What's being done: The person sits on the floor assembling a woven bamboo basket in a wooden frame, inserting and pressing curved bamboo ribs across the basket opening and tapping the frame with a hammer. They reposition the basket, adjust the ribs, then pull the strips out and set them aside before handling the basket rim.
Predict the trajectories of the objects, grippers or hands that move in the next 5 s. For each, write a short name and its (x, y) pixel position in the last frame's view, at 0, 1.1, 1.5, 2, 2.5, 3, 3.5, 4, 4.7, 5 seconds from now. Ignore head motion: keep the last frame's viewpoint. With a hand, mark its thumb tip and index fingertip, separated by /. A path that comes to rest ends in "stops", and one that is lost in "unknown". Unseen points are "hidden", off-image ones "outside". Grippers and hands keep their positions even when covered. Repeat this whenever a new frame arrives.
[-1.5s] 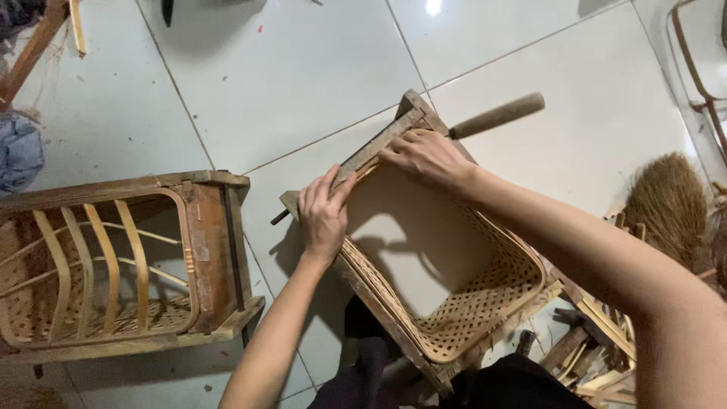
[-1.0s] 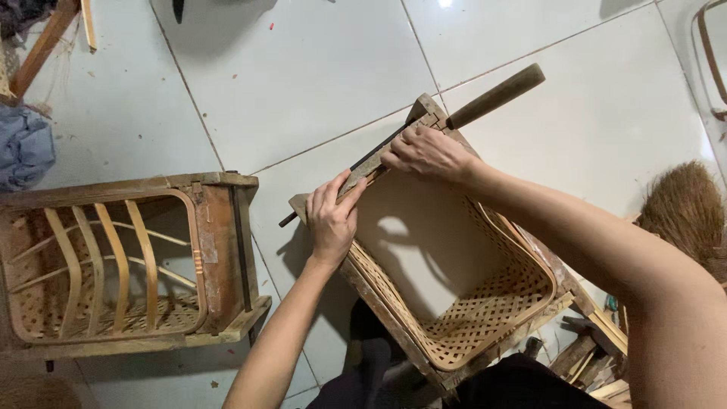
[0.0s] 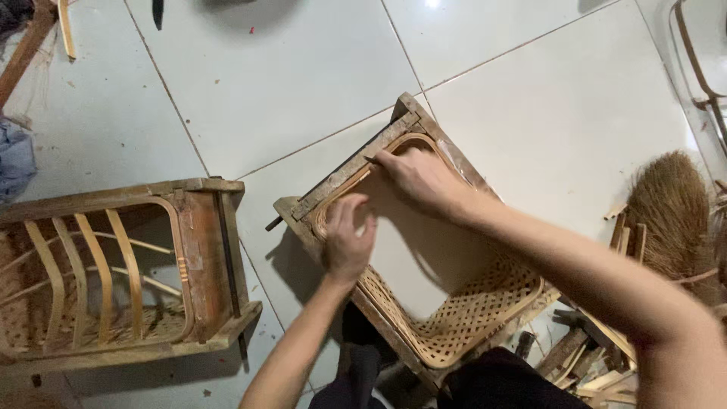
woven basket in wooden frame: (420, 244) (403, 251) (395, 251) (409, 214) (429, 254) (419, 250) (427, 254) (431, 259) (408, 222) (408, 222)
wooden-handled knife: (403, 176) (622, 322) (523, 396) (577, 348) (569, 391) (565, 382) (586, 396) (527, 380) (514, 371) (514, 371)
left hand: (368, 202)/(363, 193) (358, 346)/(378, 289) (349, 320)/(378, 307) (376, 301)/(407, 269) (490, 323)/(479, 290) (539, 272)/(514, 248) (529, 287)/(513, 256) (414, 356)/(429, 311) (335, 293)/(372, 265) (338, 302)/(381, 268)
right hand: (379, 165)/(385, 159) (646, 284)/(591, 273) (498, 332)/(478, 325) (577, 269)/(546, 261) (549, 334)/(540, 322) (534, 320)/(541, 318) (558, 328)/(559, 323) (521, 357)/(525, 346) (647, 346)/(647, 338) (625, 364)/(625, 367)

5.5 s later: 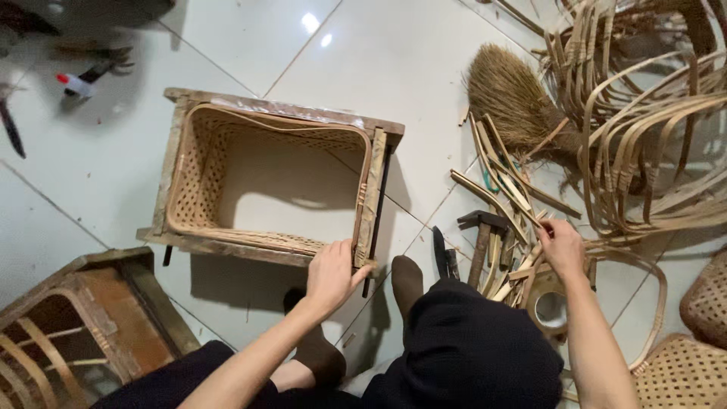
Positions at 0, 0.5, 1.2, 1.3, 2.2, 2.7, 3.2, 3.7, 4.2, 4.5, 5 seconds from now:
woven basket in wooden frame: (270, 182) (268, 201) (283, 222) (283, 220) (284, 222) (282, 227) (278, 227) (269, 235) (303, 229) (295, 224) (295, 224)
wooden-handled knife: (441, 256) (441, 256) (451, 250) (478, 258) (406, 302) (421, 288) (506, 290) (457, 291) (419, 291) (399, 291) (399, 291)
thin curved bamboo strip: hidden hidden hidden hidden hidden hidden hidden hidden (510, 184) (518, 148) (346, 186)
left hand: (370, 271)/(351, 243) (315, 312)/(336, 276) (344, 313)/(341, 286) (359, 300)/(348, 280) (390, 209)/(381, 189) (386, 212)/(382, 192) (402, 247)/(372, 198) (383, 277)/(371, 223) (396, 295)/(389, 246) (306, 203)/(303, 192) (387, 238)/(391, 210)
right hand: (534, 225)/(538, 218) (462, 241)/(465, 230) (440, 236)/(451, 229) (481, 245)/(489, 244) (389, 235)/(398, 237) (389, 239)/(388, 246) (485, 288)/(495, 273) (453, 287)/(453, 285) (514, 216)/(521, 206) (559, 152)/(566, 147) (250, 89)/(260, 98)

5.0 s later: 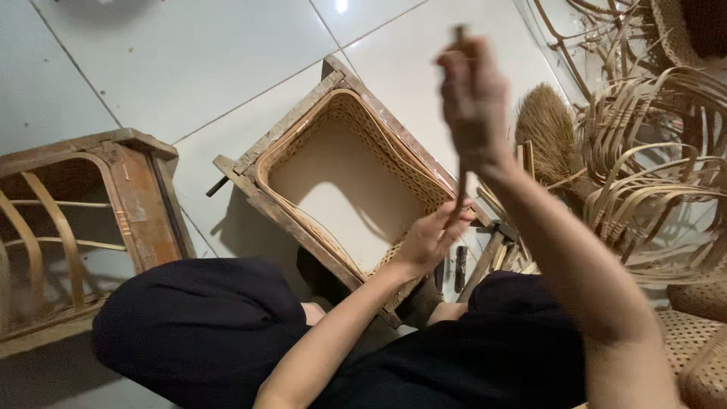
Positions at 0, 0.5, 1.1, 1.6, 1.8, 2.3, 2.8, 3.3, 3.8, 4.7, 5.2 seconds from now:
thin curved bamboo strip: (462, 165) (421, 156) (402, 149) (379, 153) (379, 155) (434, 175) (391, 173) (425, 164) (422, 156) (374, 152) (368, 158)
left hand: (462, 221)/(467, 199) (445, 214)/(447, 213) (430, 196)/(430, 189) (417, 195)/(412, 195) (418, 194)/(411, 195) (503, 243)/(500, 252) (424, 225)/(430, 218) (437, 211)/(439, 207) (440, 209)/(442, 208) (410, 194)/(409, 197) (408, 199)/(406, 200)
right hand: (453, 53)/(441, 63) (383, 88)/(394, 94) (364, 91)/(367, 85) (337, 109)/(339, 106) (338, 110)/(338, 104) (382, 116)/(394, 113) (338, 93)/(345, 94) (395, 68)/(396, 79) (396, 68)/(401, 78) (322, 93)/(330, 94) (313, 103)/(321, 104)

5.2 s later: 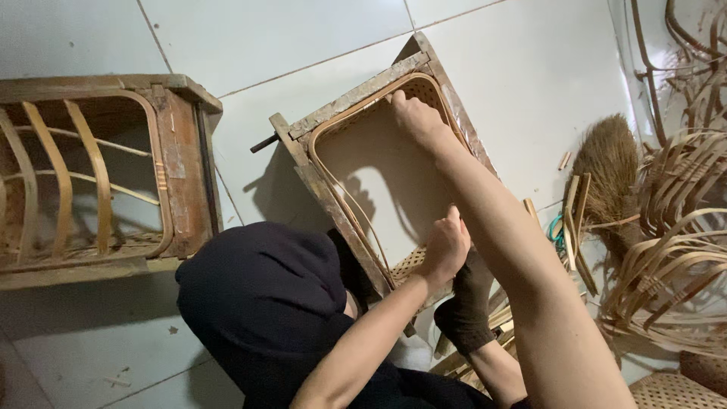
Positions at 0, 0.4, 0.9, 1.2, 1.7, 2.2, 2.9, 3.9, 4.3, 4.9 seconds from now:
woven basket in wooden frame: (392, 182) (392, 182) (392, 182) (393, 193) (395, 194) (403, 196) stops
curved bamboo strip: (579, 210) (579, 210) (582, 218) (583, 221) (611, 160) (457, 200) (454, 206) (415, 181) (432, 175) (430, 150)
left hand: (462, 219)/(459, 219) (462, 215)/(464, 213) (464, 236)/(452, 241) (441, 297)/(443, 282) (452, 282)/(447, 258) (453, 267)/(454, 262) (457, 266)/(459, 260) (436, 225)/(430, 230) (451, 205)/(438, 203) outside
right hand: (389, 96)/(397, 97) (392, 98)/(393, 93) (569, 161)/(567, 151) (578, 221)/(578, 213) (607, 137)/(621, 113) (423, 124)/(432, 109) (410, 117)/(423, 117) (371, 131)/(371, 117) (472, 190)/(464, 163) (433, 276)/(429, 273)

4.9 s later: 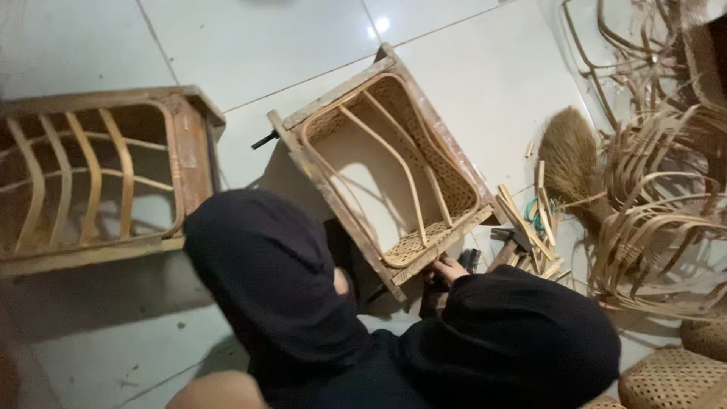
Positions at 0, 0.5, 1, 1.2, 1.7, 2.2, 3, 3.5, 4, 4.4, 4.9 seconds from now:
woven basket in wooden frame: (389, 170) (401, 157) (420, 130) (416, 133) (409, 145) (417, 141) (424, 132) (427, 132) (433, 128) stops
claw hammer: (505, 250) (505, 250) (505, 250) (505, 250) (505, 250) (523, 262) (510, 220) (527, 228) (496, 260) (507, 260) (507, 260)
left hand: outside (337, 215)/(351, 154) (372, 217)/(392, 181) (371, 220)/(388, 187) (384, 235)/(393, 202) (390, 231)/(399, 198) (404, 225)/(410, 196) (402, 229)/(415, 197) (419, 223)/(416, 202) (416, 215)/(412, 205) (416, 214)/(413, 201)
right hand: (421, 258)/(419, 257) (448, 227)/(439, 231) (485, 211)/(480, 207) (491, 254)/(491, 248) (454, 291)/(470, 281) (493, 277)/(508, 275) (485, 246)/(492, 236) (495, 253)/(502, 250) (471, 284)/(485, 273) (458, 288)/(472, 279) (453, 296)/(465, 287)

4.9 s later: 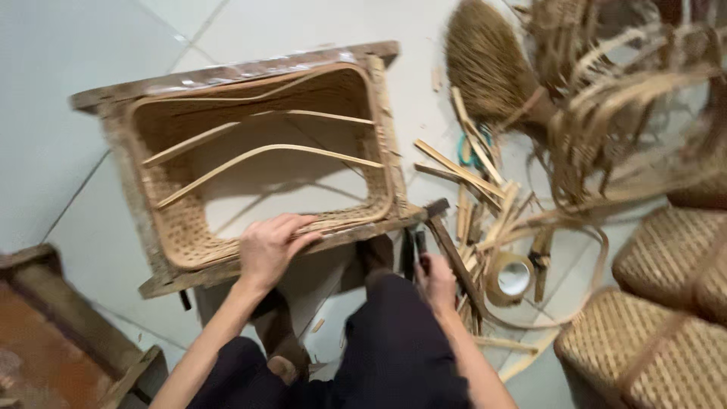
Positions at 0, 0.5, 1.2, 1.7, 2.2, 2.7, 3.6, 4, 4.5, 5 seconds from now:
woven basket in wooden frame: (259, 167) (262, 166) (269, 160) (269, 160) (272, 160) (270, 161) (279, 176) stops
wooden-handled knife: (409, 256) (425, 262) (384, 219) (375, 239) (366, 251) (447, 249) hidden hidden hidden hidden
flat bamboo strip: (452, 177) (452, 177) (452, 177) (452, 177) (452, 177) (452, 177) (457, 107) (351, 163) stops
left hand: (320, 237)/(311, 221) (321, 235)/(309, 220) (322, 226)/(311, 213) (323, 225)/(312, 213) (324, 249)/(315, 215) (322, 251)/(316, 221) (328, 263)/(322, 235) (329, 261)/(322, 236) (308, 137)/(295, 110) (290, 104)/(285, 91)
right hand: (417, 265)/(425, 251) (420, 268)/(424, 255) (358, 225)/(344, 208) (360, 236)/(349, 207) (363, 247)/(350, 214) (435, 250)/(438, 228) (446, 51)/(437, 50) (344, 81)/(336, 89) (331, 88)/(337, 96) (324, 100)/(333, 102)

